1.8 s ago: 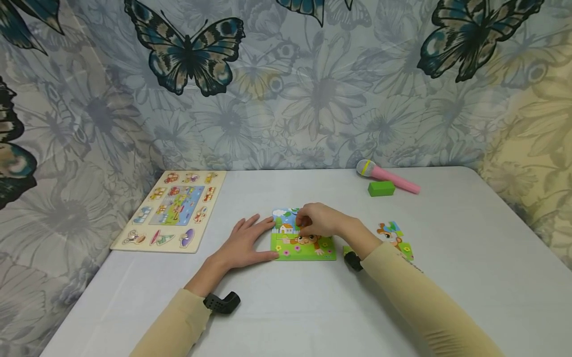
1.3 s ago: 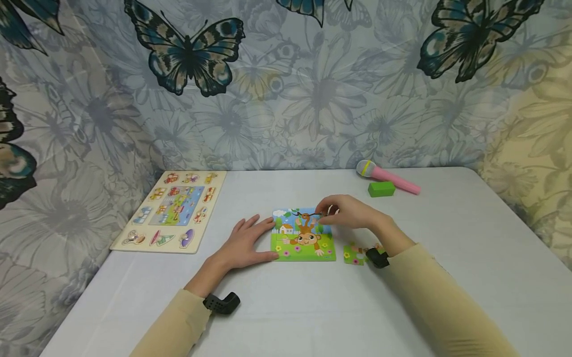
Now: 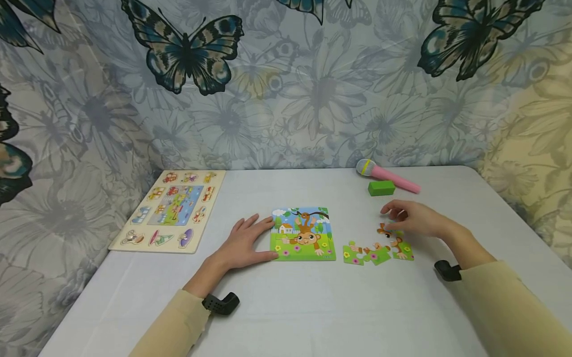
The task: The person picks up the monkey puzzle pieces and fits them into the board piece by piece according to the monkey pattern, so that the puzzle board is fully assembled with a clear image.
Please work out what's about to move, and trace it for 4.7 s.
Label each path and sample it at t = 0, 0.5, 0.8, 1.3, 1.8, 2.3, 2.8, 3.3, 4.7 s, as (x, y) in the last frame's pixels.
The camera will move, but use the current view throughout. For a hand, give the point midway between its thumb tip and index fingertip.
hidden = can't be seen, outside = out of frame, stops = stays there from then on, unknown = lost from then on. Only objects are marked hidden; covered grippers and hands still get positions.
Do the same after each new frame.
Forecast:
monkey ear and tree puzzle piece: (390, 229) (390, 229) (391, 227) (390, 227) (363, 227) (329, 230) (321, 230) stops
right hand: (391, 223) (391, 229) (393, 228) (395, 225) (369, 222) (335, 224) (322, 226) (320, 229) (326, 226)

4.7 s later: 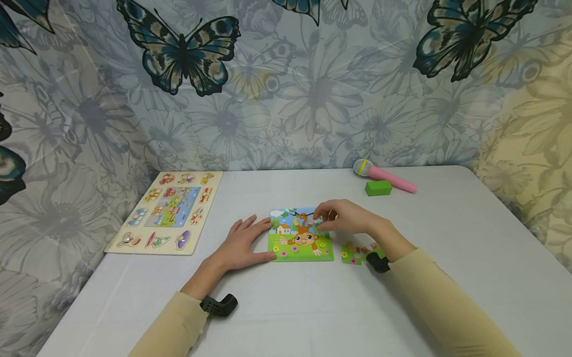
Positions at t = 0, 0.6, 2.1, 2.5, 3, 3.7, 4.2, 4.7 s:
green corner puzzle piece with flowers: (350, 255) (350, 255) (350, 254) (350, 255) (346, 254) (303, 242) (284, 245) (283, 246)
right hand: (324, 226) (347, 233) (358, 253) (357, 248) (354, 244) (313, 231) (293, 235) (289, 239)

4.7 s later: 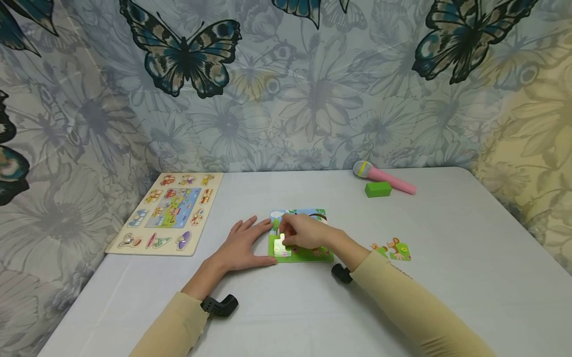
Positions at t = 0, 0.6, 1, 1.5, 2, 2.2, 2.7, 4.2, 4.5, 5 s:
green edge puzzle piece with monkey chin: (379, 250) (379, 250) (379, 250) (379, 250) (379, 250) (379, 250) (379, 250) (364, 253) (345, 250) (317, 246)
right hand: (289, 240) (288, 246) (288, 248) (300, 235) (335, 228) (349, 232) (373, 245) (379, 245) (360, 242) (331, 239)

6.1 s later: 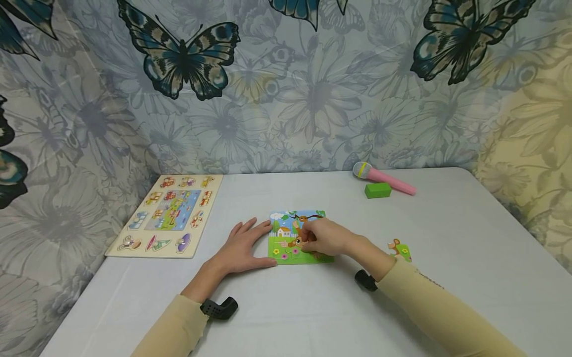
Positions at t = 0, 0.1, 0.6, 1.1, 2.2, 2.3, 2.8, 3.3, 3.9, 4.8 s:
green corner puzzle piece with monkey hand: (400, 251) (400, 251) (400, 251) (400, 251) (400, 251) (400, 251) (400, 250) (401, 251) (377, 248) (320, 245)
right hand: (311, 248) (311, 248) (311, 250) (327, 237) (399, 238) (401, 240) (403, 250) (407, 248) (386, 238) (330, 236)

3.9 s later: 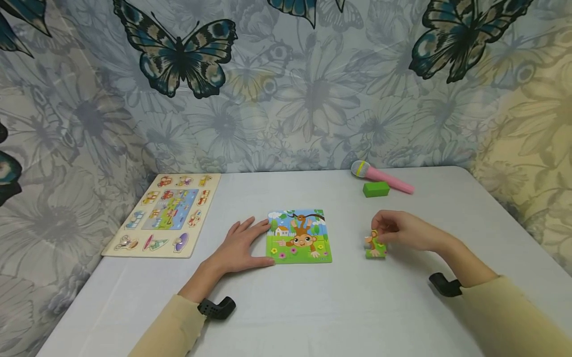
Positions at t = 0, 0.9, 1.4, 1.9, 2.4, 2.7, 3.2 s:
green corner puzzle piece with monkey hand: (375, 247) (318, 245) (318, 248) stops
right hand: (384, 237) (328, 235) (324, 240) (324, 243) (324, 245) (328, 241) unknown

